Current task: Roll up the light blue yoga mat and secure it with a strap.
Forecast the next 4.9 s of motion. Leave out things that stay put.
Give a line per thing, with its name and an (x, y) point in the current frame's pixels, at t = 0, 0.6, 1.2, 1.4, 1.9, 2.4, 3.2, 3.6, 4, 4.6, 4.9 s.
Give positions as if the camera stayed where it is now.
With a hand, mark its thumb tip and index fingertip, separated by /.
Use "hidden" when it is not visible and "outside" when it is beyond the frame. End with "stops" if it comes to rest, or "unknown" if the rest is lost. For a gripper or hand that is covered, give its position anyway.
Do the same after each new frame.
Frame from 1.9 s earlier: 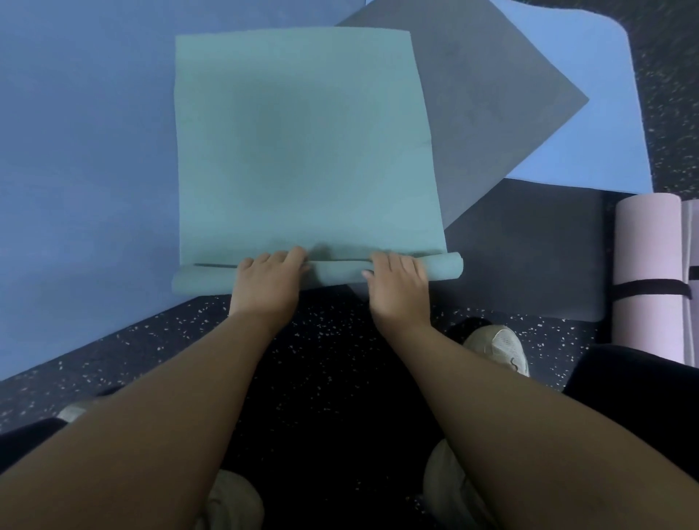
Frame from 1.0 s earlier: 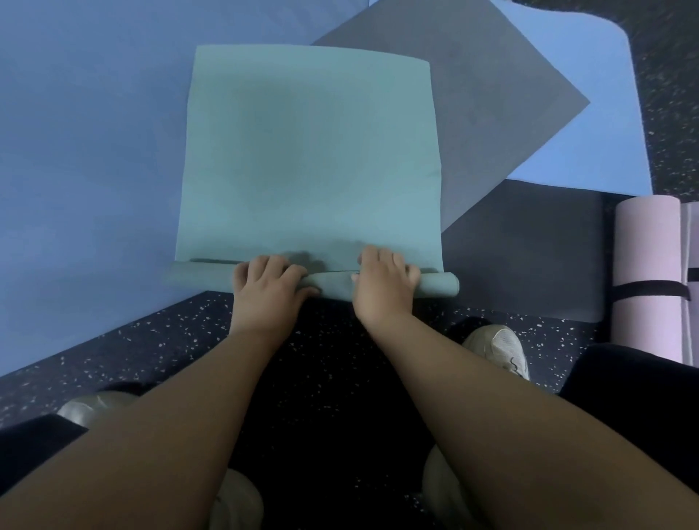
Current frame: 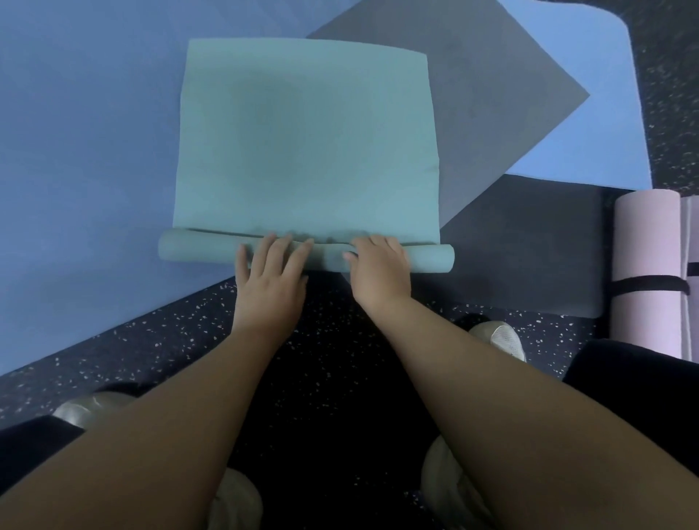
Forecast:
light blue-green yoga mat: (308, 161) (308, 154) (308, 146) (309, 144) (308, 139) (309, 132) (310, 125) (312, 158) (315, 205) (313, 234) (312, 231)
left hand: (297, 281)/(302, 244) (319, 252)/(313, 205) (310, 259)/(309, 209) (319, 248)/(311, 199) (316, 219)/(313, 179) (309, 229)/(315, 187) (295, 184)/(314, 151) (293, 231)/(306, 205) (295, 267)/(310, 248) (303, 303)/(311, 271) (311, 315)/(315, 273)
right hand: (348, 241)/(353, 243) (337, 279)/(354, 235) (332, 254)/(355, 207) (324, 248)/(353, 201) (345, 266)/(357, 211) (326, 226)/(356, 177) (358, 192)/(353, 161) (358, 228)/(361, 211) (362, 271)/(362, 258) (360, 289)/(352, 259) (359, 269)/(350, 244)

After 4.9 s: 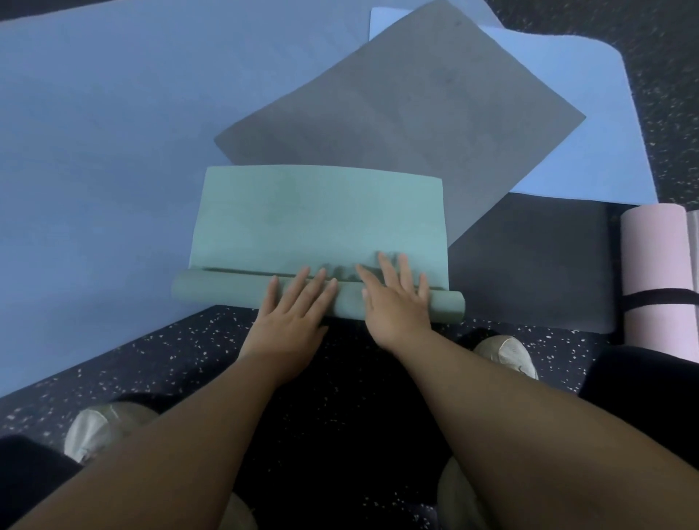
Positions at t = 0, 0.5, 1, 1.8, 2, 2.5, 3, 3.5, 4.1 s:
light blue-green yoga mat: (320, 248) (320, 237) (322, 235) (322, 222) (322, 221) (324, 209) (325, 213) (323, 279) (321, 265)
left hand: (318, 329)/(323, 288) (333, 279)/(335, 243) (335, 253)/(334, 223) (328, 270)/(325, 233) (331, 269)/(329, 222) (339, 231)/(332, 174) (308, 232)/(336, 195) (299, 310)/(328, 268) (303, 294)/(312, 251)
right hand: (366, 284)/(357, 260) (366, 280)/(370, 263) (348, 324)/(365, 263) (346, 262)/(356, 212) (349, 259)/(356, 207) (352, 257)/(370, 196) (373, 233)/(372, 205) (369, 306)/(372, 261) (336, 295)/(353, 232)

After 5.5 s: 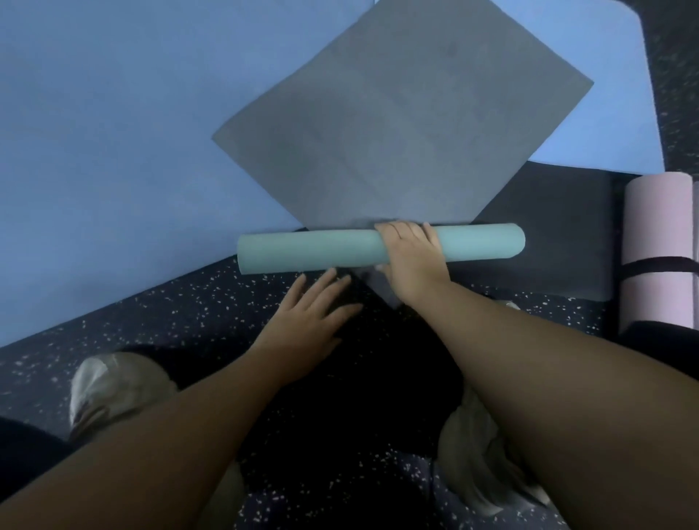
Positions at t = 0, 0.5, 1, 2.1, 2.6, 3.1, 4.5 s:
light blue-green yoga mat: (380, 247) (380, 251) (379, 252) (372, 252) (377, 250) (386, 255) (268, 357)
black elastic strap loop: hidden hidden hidden hidden (268, 312) (279, 299) hidden
left hand: (329, 345)/(347, 307) (354, 392)/(381, 361) (378, 370)/(393, 331) (260, 298)/(255, 276) (250, 274)/(273, 230) (252, 281)/(281, 228) unknown
right hand: (375, 259)/(377, 217) (389, 264)/(380, 217) (401, 266)/(382, 215) (358, 278)/(358, 217) (355, 269)/(357, 216) (321, 272)/(308, 215) (257, 348)/(295, 181)

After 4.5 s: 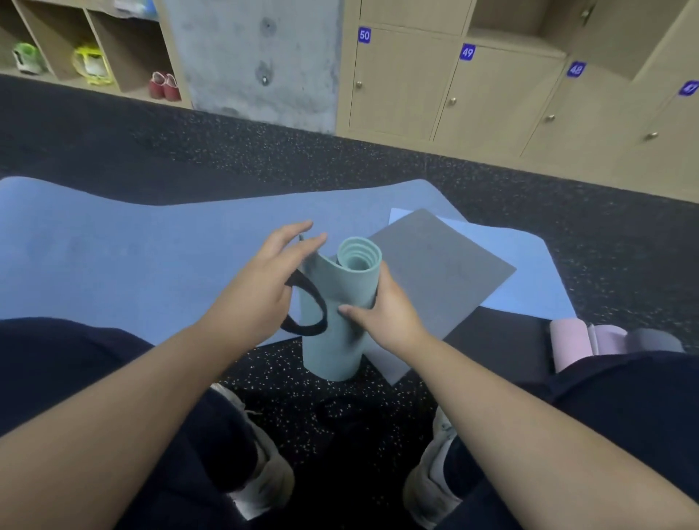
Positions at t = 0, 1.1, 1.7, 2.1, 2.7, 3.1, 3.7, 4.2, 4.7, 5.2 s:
light blue-green yoga mat: (340, 311) (353, 318) (357, 297) (347, 300) (341, 312) (338, 313) (345, 311) (356, 312) (351, 310) (355, 303)
black elastic strap loop: (305, 304) (339, 320) (335, 308) (334, 315) (334, 316) (326, 316) (330, 311) (336, 315) (335, 313) (328, 278)
left hand: (268, 279)/(325, 235) (317, 290)/(391, 260) (317, 285)/(348, 225) (343, 283)/(358, 240) (319, 286)/(370, 248) (327, 280)/(369, 252) (315, 289)/(358, 244) (337, 285)/(381, 248) (324, 283)/(371, 235) (326, 251)/(363, 216)
right hand: (339, 304)/(355, 265) (345, 301)/(352, 263) (345, 287)/(360, 252) (325, 301)/(346, 249) (323, 295)/(334, 255) (329, 296)/(332, 262) (342, 299)/(353, 240) (352, 301)/(373, 237) (347, 293)/(362, 252) (359, 273)/(367, 229)

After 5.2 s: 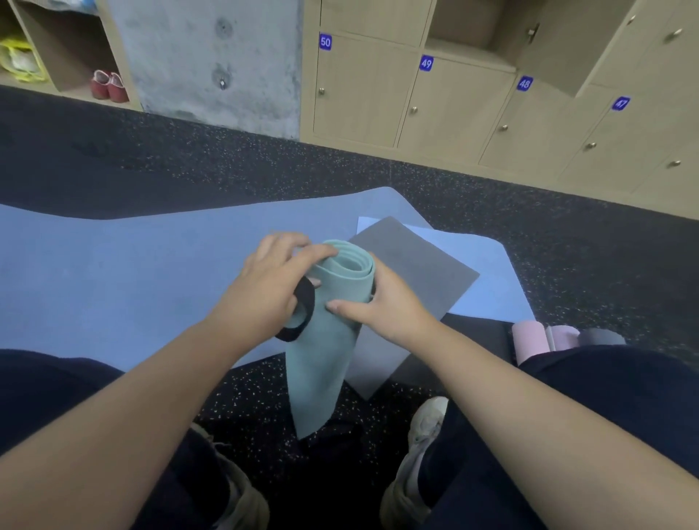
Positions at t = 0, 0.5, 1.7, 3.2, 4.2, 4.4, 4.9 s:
light blue-green yoga mat: (327, 333) (365, 313) (340, 329) (322, 346) (345, 348) stops
black elastic strap loop: (297, 309) (291, 318) (297, 288) (348, 326) (338, 333) (346, 341) (342, 348)
left hand: (294, 279)/(331, 243) (285, 291)/(283, 294) (339, 294)/(310, 240) (323, 349)/(351, 319) (321, 338)/(321, 325) (322, 341)/(324, 337) (324, 317)/(325, 301)
right hand: (329, 302)/(336, 254) (364, 282)/(376, 249) (326, 306)/(355, 261) (365, 318)/(350, 300) (338, 325)/(353, 284) (338, 324)/(357, 290) (339, 330)/(355, 271)

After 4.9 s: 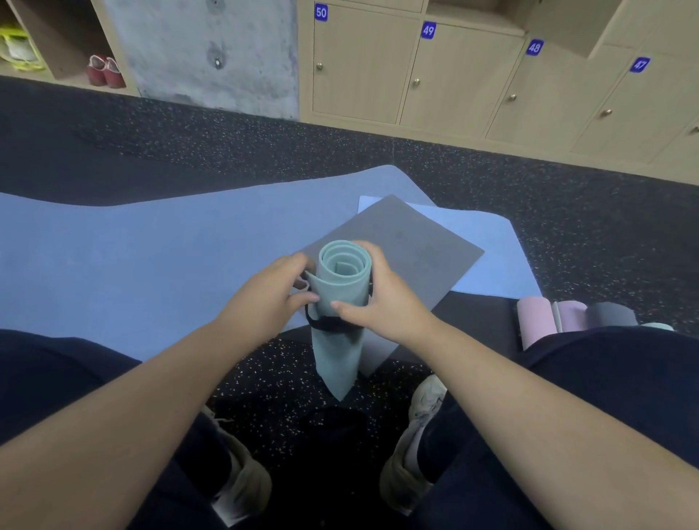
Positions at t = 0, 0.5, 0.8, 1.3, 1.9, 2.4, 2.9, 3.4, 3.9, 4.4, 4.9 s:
light blue-green yoga mat: (339, 321) (330, 316) (324, 317) (328, 321) (331, 322) (322, 326) (334, 246) (522, 109) outside (668, 349) (633, 327)
black elastic strap loop: (332, 322) (330, 313) (328, 316) (330, 321) (328, 325) (327, 332) (339, 255) (535, 63) outside (690, 278) (662, 277)
left hand: (314, 292)/(315, 276) (309, 275)/(311, 272) (308, 276)/(323, 251) (316, 310)/(326, 255) (337, 330)/(328, 268) (336, 315)/(329, 268) (353, 226)/(337, 166) outside outside (694, 300)/outside (657, 296)/(684, 265)
right hand: (328, 304)/(343, 244) (327, 292)/(330, 249) (324, 305)/(352, 245) (328, 305)/(346, 256) (323, 319)/(340, 260) (351, 313)/(329, 291) (362, 245)/(350, 229) (483, 123)/(546, 9) (693, 188)/outside (647, 310)/(688, 301) (591, 376)/(649, 341)

